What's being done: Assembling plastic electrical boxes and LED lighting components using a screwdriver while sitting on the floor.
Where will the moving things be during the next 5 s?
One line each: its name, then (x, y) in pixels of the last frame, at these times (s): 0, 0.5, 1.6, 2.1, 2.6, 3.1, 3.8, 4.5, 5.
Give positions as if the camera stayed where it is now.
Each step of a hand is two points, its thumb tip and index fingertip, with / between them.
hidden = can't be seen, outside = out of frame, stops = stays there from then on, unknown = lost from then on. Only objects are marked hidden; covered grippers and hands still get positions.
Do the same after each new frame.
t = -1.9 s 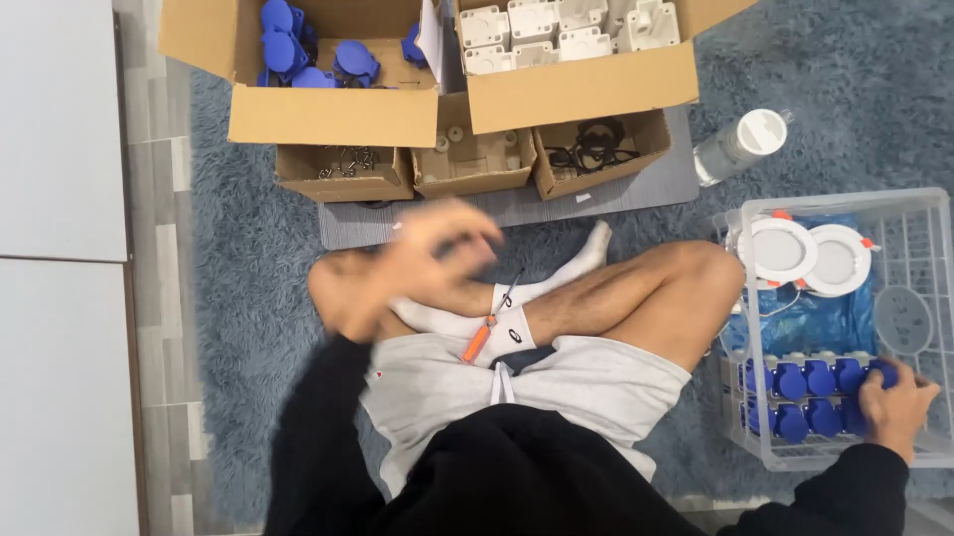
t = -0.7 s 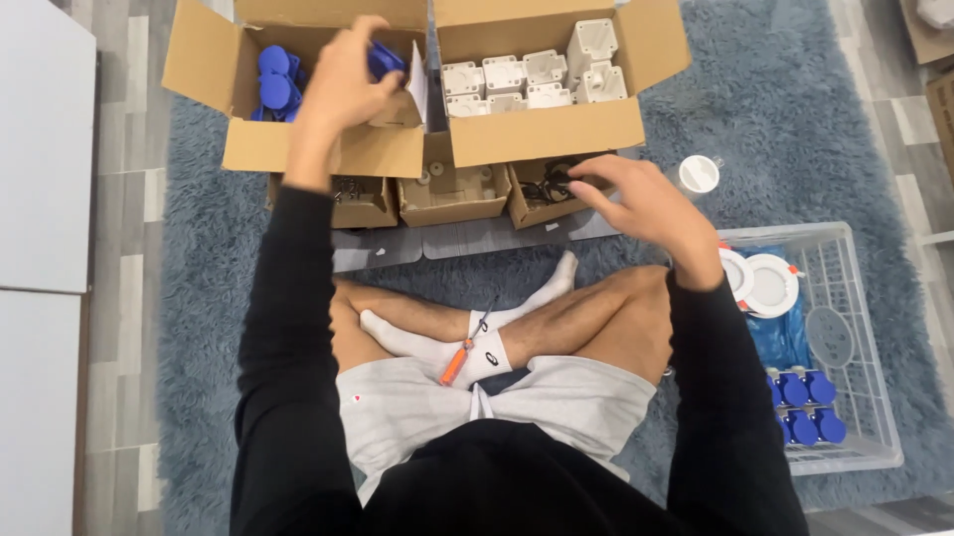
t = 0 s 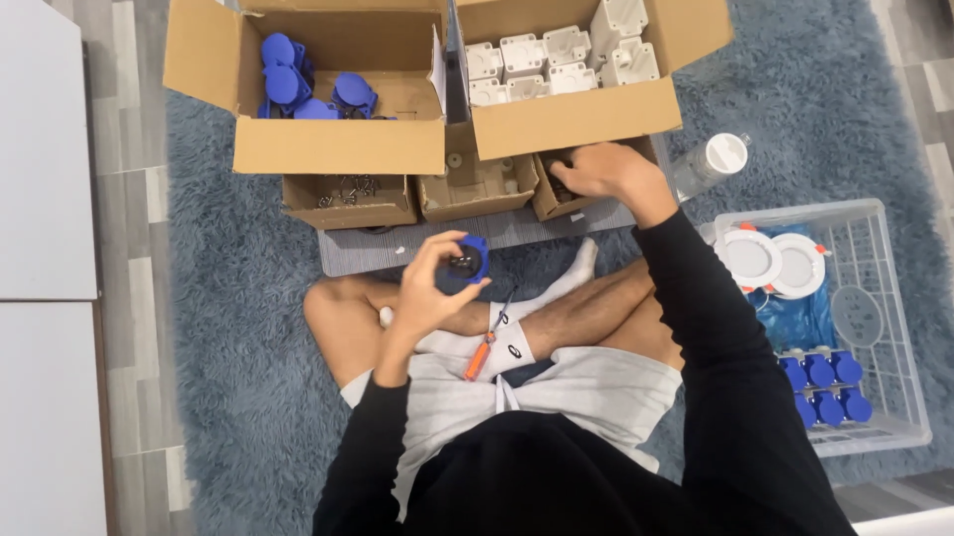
blue socket cover with black core: (467, 259) (491, 238) stops
black rubber gasket: hidden hidden (527, 269) (515, 275) (504, 270) (498, 234) stops
left hand: (487, 283)/(458, 258) (504, 253)/(494, 232) (516, 287)/(527, 288) (495, 286)/(506, 289) (488, 266)/(495, 267) (484, 241)/(489, 240) (488, 245)/(491, 243) (488, 252)/(489, 251) (497, 255)/(479, 223)
right hand: (557, 166)/(582, 175) (597, 172)/(602, 158) (541, 245)/(530, 233) (534, 265)/(520, 251) (522, 267)/(518, 260) (514, 237)/(510, 233) (515, 237)/(510, 236) (519, 247)/(513, 246) (514, 246)/(508, 244)

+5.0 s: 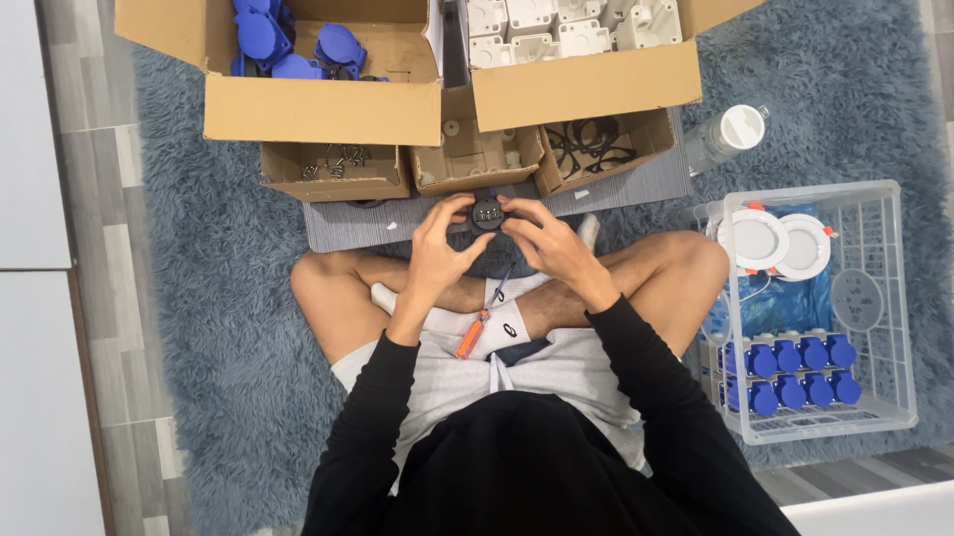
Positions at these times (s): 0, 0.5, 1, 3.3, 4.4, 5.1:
blue socket cover with black core: (486, 214) (487, 215) (495, 240) (436, 297) (506, 317) (475, 310)
white plastic electrical box base: outside outside outside hidden (531, 323) (485, 299)
black rubber gasket: (486, 216) (487, 216) (494, 243) (438, 296) hidden hidden
left hand: (490, 234)/(471, 199) (491, 233)/(470, 200) (492, 258)/(483, 225) (442, 301)/(425, 270) (522, 343)/(514, 301) (490, 311)/(485, 268)

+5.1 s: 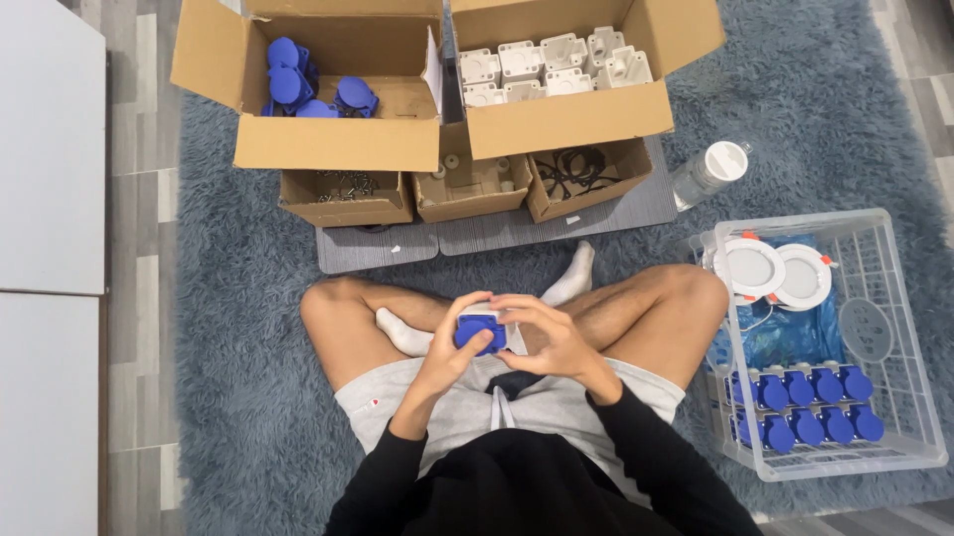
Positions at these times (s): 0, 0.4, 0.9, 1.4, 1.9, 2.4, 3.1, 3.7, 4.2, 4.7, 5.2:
blue socket cover with black core: (479, 333) (461, 335) (474, 346) (477, 344) (478, 342) (464, 331) (466, 331) (474, 337) (498, 355) (492, 355) (466, 317)
white plastic electrical box base: (486, 317) (470, 319) (483, 328) (483, 326) (483, 324) (469, 313) (471, 311) (475, 315) (494, 330) (490, 331) (470, 301)
left hand: (494, 334)/(489, 295) (483, 336)/(474, 304) (496, 350)/(488, 314) (498, 347)/(489, 312) (497, 346)/(488, 311) (482, 329)/(475, 301) (481, 327)/(474, 301) (495, 338)/(479, 305) (517, 358)/(501, 316) (513, 364)/(496, 319) (489, 328)/(473, 290)
right hand: (495, 353)/(500, 321) (468, 228)/(470, 199) (440, 187)/(459, 194) (444, 191)/(475, 198) (457, 191)/(469, 196) (500, 277)/(494, 266) (496, 332)/(496, 318) (500, 327)/(499, 314) (512, 297)/(503, 336) (519, 319)/(510, 332) (507, 319)/(501, 340)

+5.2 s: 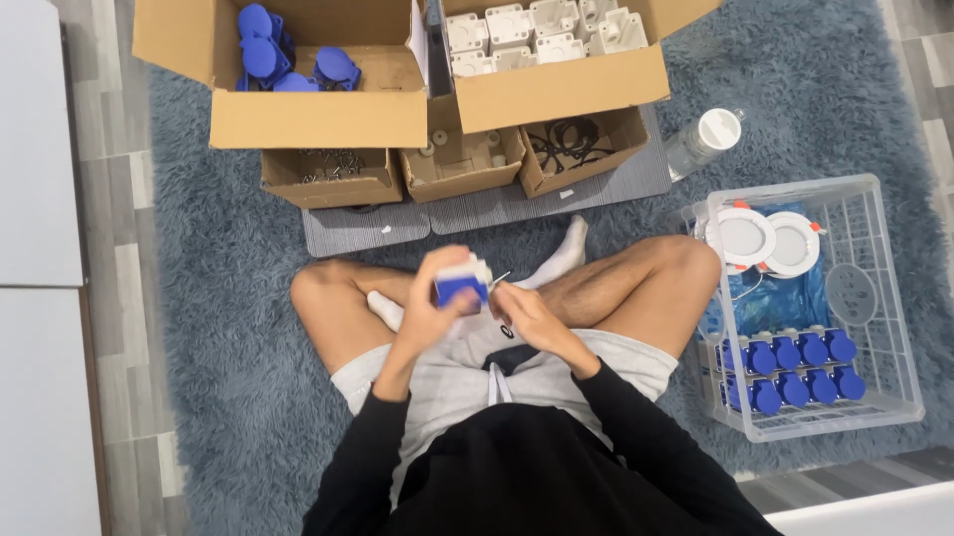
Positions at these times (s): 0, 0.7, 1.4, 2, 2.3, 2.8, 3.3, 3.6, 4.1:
blue socket cover with black core: (461, 290) (475, 198) stops
white plastic electrical box base: (464, 274) (467, 213) stops
orange-handled screwdriver: (498, 278) (498, 278) (448, 309) (493, 190) (389, 142) (389, 132) (441, 117) (454, 109) (471, 116)
small metal screw: hidden hidden hidden hidden hidden hidden (331, 146) (333, 145) (350, 152)
left hand: (484, 302)/(467, 263) (491, 224)/(460, 181) (453, 256)/(423, 226) (441, 286)/(429, 271) (455, 294)/(443, 278) (447, 293)/(439, 280) (374, 235)/(356, 219) (355, 162)/(333, 139) (349, 158)/(349, 152)
right hand: (501, 292)/(495, 313) (476, 344)/(447, 329) (463, 314)/(453, 305) (510, 207)/(565, 171) (413, 166)/(435, 145) (412, 154)/(420, 127) (468, 128)/(503, 101) (479, 121)/(514, 93) (493, 125)/(528, 100)

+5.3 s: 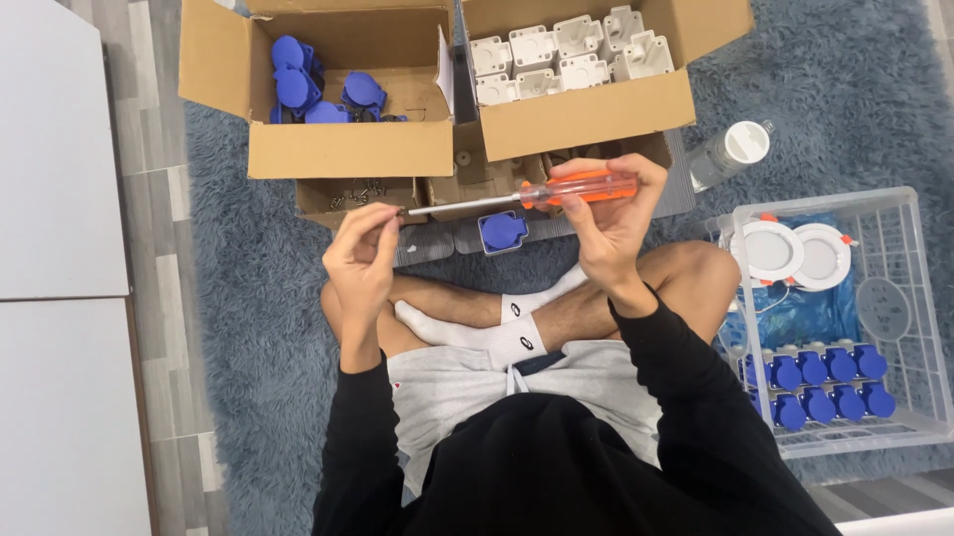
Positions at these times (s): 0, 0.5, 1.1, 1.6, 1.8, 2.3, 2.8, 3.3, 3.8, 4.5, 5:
orange-handled screwdriver: (549, 194) (577, 210) (614, 158) (565, 163) (546, 172) (548, 163) (539, 178) (542, 170) (537, 173) (532, 174) (526, 175)
small metal screw: (401, 213) (446, 250) (528, 220) hidden hidden hidden hidden hidden hidden hidden hidden
left hand: (396, 222)/(396, 211) (443, 259)/(446, 251) (522, 259)/(503, 227) stops
right hand: (561, 193)/(611, 164) (586, 213)/(629, 167) (606, 169)/(663, 103) (559, 177)/(580, 116) (553, 188)/(550, 128) (510, 177)/(535, 103) (538, 192)/(511, 139) (504, 180)/(515, 112) (518, 190)/(511, 134) (532, 199)/(500, 135) (479, 190)/(491, 122)

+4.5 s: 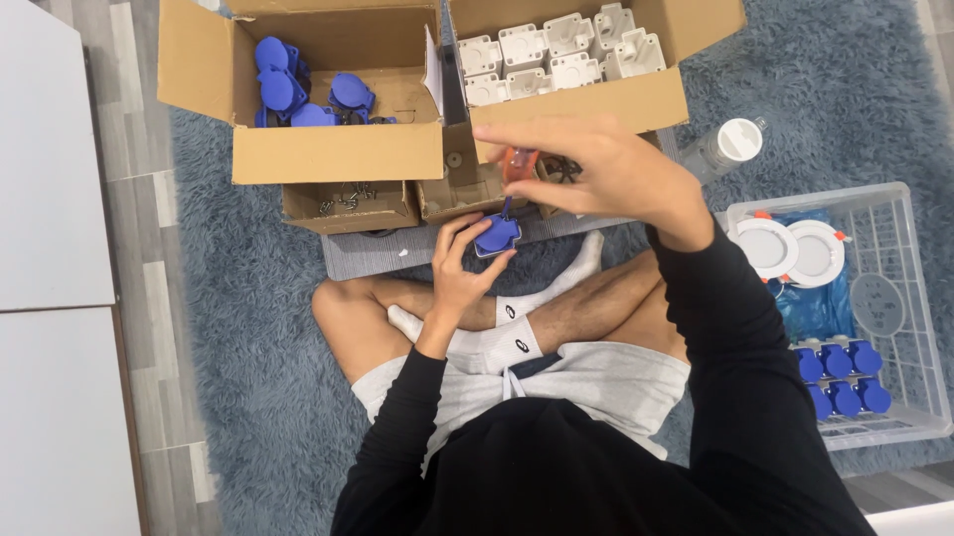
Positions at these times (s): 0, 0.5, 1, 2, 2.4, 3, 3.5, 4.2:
right hand: (518, 194)/(482, 129) (464, 186)/(474, 116) (496, 184)/(477, 130) (483, 173)/(493, 126) (538, 192)/(482, 131) (482, 186)/(495, 126) (499, 189)/(492, 139) (527, 200)/(488, 137)

